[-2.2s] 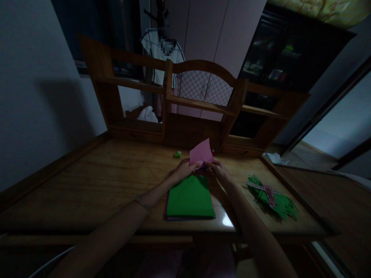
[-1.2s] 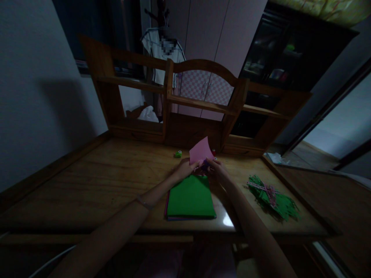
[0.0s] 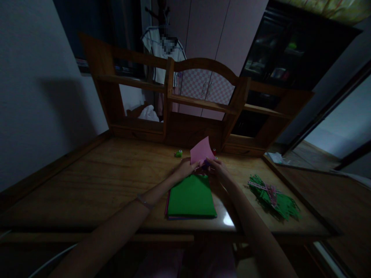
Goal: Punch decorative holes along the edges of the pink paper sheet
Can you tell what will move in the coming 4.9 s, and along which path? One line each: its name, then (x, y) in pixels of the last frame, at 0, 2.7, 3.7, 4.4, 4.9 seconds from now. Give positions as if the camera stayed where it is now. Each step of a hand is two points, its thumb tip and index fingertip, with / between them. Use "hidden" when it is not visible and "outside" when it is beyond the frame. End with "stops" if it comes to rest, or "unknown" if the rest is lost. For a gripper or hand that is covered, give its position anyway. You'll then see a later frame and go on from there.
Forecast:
pink paper sheet: (202, 151) (199, 150) (201, 149) (187, 140) (186, 140)
purple craft punch: (206, 164) hidden (218, 156) (222, 155) (223, 156)
left hand: (201, 161)/(201, 163) (199, 161)/(199, 163) (199, 157)/(196, 164) (187, 150)/(187, 152) (186, 152)/(186, 153)

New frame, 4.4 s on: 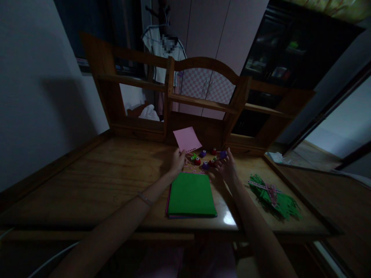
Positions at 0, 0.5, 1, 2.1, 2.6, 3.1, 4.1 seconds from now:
pink paper sheet: (187, 140) (186, 140) (192, 142) (186, 137) (196, 140) (200, 143) (184, 147)
purple craft punch: (223, 154) (224, 155) (224, 158) (221, 160) (218, 162) (217, 163) (215, 165)
left hand: (187, 149)/(187, 151) (186, 152)/(186, 152) (187, 148)/(187, 155) (184, 148)/(185, 150) (191, 149)/(190, 153) (196, 152)/(195, 158) (187, 149)/(190, 160)
right hand: (228, 150)/(223, 153) (230, 149)/(225, 157) (227, 151)/(223, 157) (218, 156)/(216, 157) (213, 157)/(210, 157) (209, 159)/(208, 161) (209, 162)/(211, 165)

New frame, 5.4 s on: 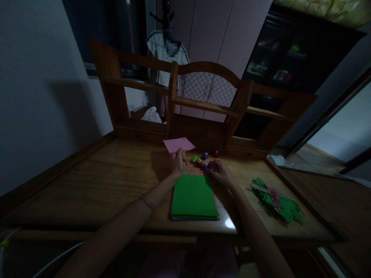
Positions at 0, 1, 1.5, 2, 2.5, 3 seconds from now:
green craft punch: (195, 160) (195, 160) (195, 160) (195, 160) (202, 156) (209, 151)

